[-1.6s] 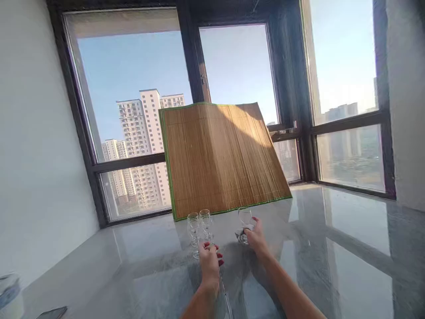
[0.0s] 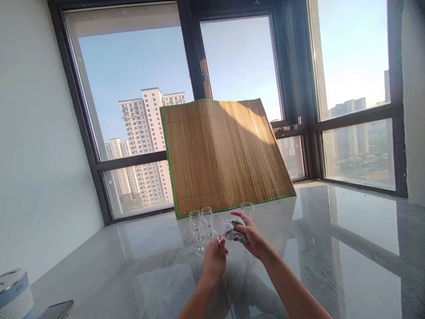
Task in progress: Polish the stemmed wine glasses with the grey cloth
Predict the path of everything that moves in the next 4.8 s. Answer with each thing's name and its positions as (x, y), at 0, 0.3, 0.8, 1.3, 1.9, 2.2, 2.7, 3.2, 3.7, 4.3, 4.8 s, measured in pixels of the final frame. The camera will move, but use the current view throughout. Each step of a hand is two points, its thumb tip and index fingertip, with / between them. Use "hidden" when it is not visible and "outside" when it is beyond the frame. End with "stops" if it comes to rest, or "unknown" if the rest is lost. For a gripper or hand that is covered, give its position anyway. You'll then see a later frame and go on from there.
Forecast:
grey cloth: (236, 233) (241, 219) (239, 230) (237, 244) (238, 230) (230, 241) (233, 247) (259, 235) (259, 235) (263, 237) (272, 233)
stemmed wine glass: (222, 230) (226, 232) (227, 237) (232, 247) (218, 237) (223, 235) (228, 236) (258, 229) stops
stemmed wine glass: (197, 236) (197, 236) (197, 236) (197, 236) (197, 236) (197, 236) (197, 236) (196, 236) (195, 236) (199, 232) (206, 229)
left hand: (224, 238)/(226, 248) (223, 247)/(225, 253) (220, 249)/(223, 249) (222, 251)/(226, 251) (224, 241)/(225, 245) (229, 253)/(229, 236) (232, 254)/(236, 243) (212, 235)/(216, 230) (200, 233)/(188, 222) (204, 238)/(195, 230) (212, 240)/(209, 233)
right hand: (232, 223)/(231, 214) (239, 212)/(245, 205) (237, 231)/(234, 221) (244, 242)/(234, 229) (239, 223)/(240, 211) (232, 237)/(228, 220) (235, 244)/(228, 226) (260, 232)/(252, 215) (260, 232)/(258, 215) (263, 232)/(260, 218) (270, 225)/(273, 219)

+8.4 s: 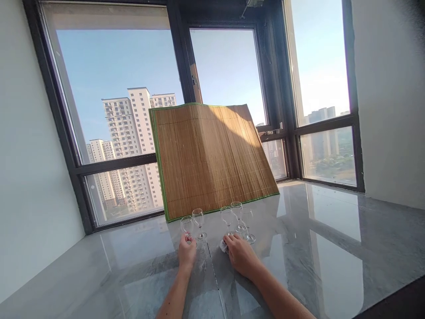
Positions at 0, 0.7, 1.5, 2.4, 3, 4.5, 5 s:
grey cloth: (226, 244) (227, 249) (226, 253) (230, 241) (240, 235) (230, 245) (226, 256)
stemmed wine glass: (187, 230) (188, 232) (189, 233) (215, 236) (220, 241) (222, 248) (225, 247)
left hand: (192, 239)/(190, 235) (193, 239)/(191, 235) (194, 239)/(192, 235) (207, 242)/(213, 239) (212, 242)/(216, 239) (218, 253)/(217, 253) (218, 251)/(225, 248)
right hand: (230, 249)/(223, 244) (231, 255)/(225, 236) (237, 260)/(225, 236) (234, 247)/(230, 233) (244, 241)/(240, 225) (237, 253)/(229, 236) unknown

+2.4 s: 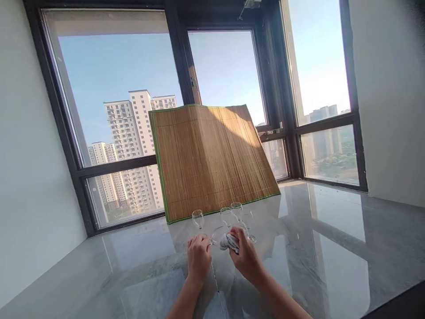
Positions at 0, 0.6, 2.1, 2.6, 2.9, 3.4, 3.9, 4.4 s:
grey cloth: (230, 243) (240, 236) (230, 246) (226, 257) (224, 264) (224, 262) (229, 250) (228, 248)
stemmed wine glass: (215, 237) (220, 242) (222, 250) (225, 249) (226, 240) (228, 236) (232, 230) (232, 229)
left hand: (207, 244)/(213, 240) (212, 244)/(217, 240) (219, 255)/(218, 255) (218, 252)/(225, 250) (203, 248)/(204, 240) (205, 249)/(206, 241) (208, 246)/(205, 241) (203, 245)/(203, 247)
right hand: (234, 248)/(230, 234) (245, 242)/(240, 226) (237, 254)/(229, 238) unknown

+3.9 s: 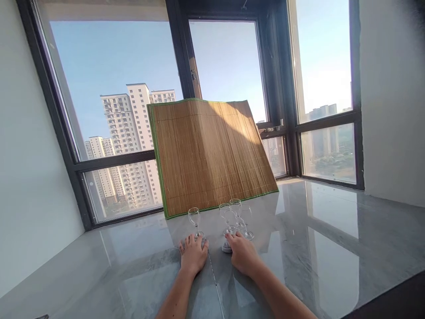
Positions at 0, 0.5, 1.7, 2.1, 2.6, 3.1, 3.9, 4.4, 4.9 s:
grey cloth: (227, 245) (226, 243) (210, 242) (214, 234) (221, 237) (229, 235) (263, 213) (266, 224) (265, 224)
stemmed wine glass: (195, 222) (194, 225) hidden (208, 237) (209, 231) (214, 238) (208, 232) (214, 233) (218, 227)
right hand: (238, 252)/(227, 240) (238, 249)/(224, 231) (218, 252)/(211, 232) (224, 237)/(215, 224) (228, 241)/(224, 223) (234, 238)/(229, 222) (264, 218)/(267, 208) (271, 226)/(271, 214) (271, 229)/(268, 216)

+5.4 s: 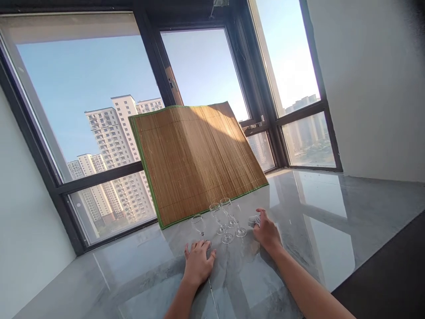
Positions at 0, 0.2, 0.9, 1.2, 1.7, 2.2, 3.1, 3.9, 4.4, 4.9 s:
stemmed wine glass: (236, 222) (236, 222) (236, 222) (236, 222) (236, 222) (236, 222) (237, 236) (176, 263) stops
stemmed wine glass: (216, 218) (216, 218) (216, 218) (216, 218) (216, 218) (216, 218) (216, 218) (216, 218) (217, 218) (199, 222)
stemmed wine glass: (223, 226) (223, 226) (223, 226) (223, 224) (201, 248) (179, 243) stops
stemmed wine glass: (200, 229) (192, 231) (177, 232) stops
left hand: (215, 250)/(214, 245) (205, 248)/(203, 245) (218, 252)/(220, 249) (232, 244)/(232, 237) (216, 278)/(214, 263) (184, 271)/(183, 257) (250, 259)/(247, 246) (185, 299)/(182, 281) (230, 237)/(225, 226) (216, 238)/(207, 230)

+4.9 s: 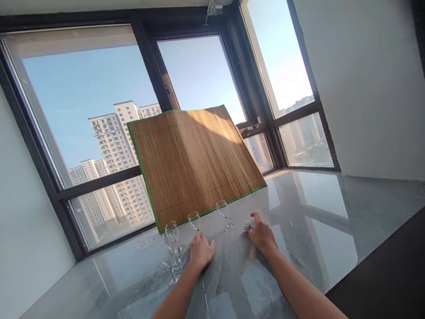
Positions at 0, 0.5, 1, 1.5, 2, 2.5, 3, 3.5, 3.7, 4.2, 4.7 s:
grey cloth: (249, 224) (249, 224) (249, 225) (250, 226) (249, 224) (250, 226) (249, 226) (249, 226) (249, 226) (250, 226) (237, 229)
stemmed wine glass: (170, 269) (170, 269) (170, 269) (170, 269) (170, 269) (170, 269) (170, 269) (170, 269) (169, 269) (225, 241) (218, 231)
stemmed wine glass: (224, 214) (224, 214) (224, 214) (224, 214) (224, 214) (199, 235) (188, 238) (188, 242) stops
left hand: (212, 241)/(203, 233) (208, 239)/(200, 233) (204, 241)/(196, 237) (212, 256)/(203, 241) (238, 232)/(233, 224) (213, 252)/(211, 247) (202, 262)/(197, 249) (170, 275)/(164, 274) (171, 269)/(161, 262) (226, 248)/(227, 247) (220, 237)/(220, 241)
right hand: (256, 228)/(251, 217) (256, 228)/(251, 216) (256, 228)/(250, 217) (256, 228)/(250, 217) (256, 227)/(251, 217) (256, 228)/(250, 218) (255, 228)/(250, 218) (255, 228)/(250, 217) (255, 228)/(250, 218) (256, 228)/(250, 217) (242, 233)/(237, 219)

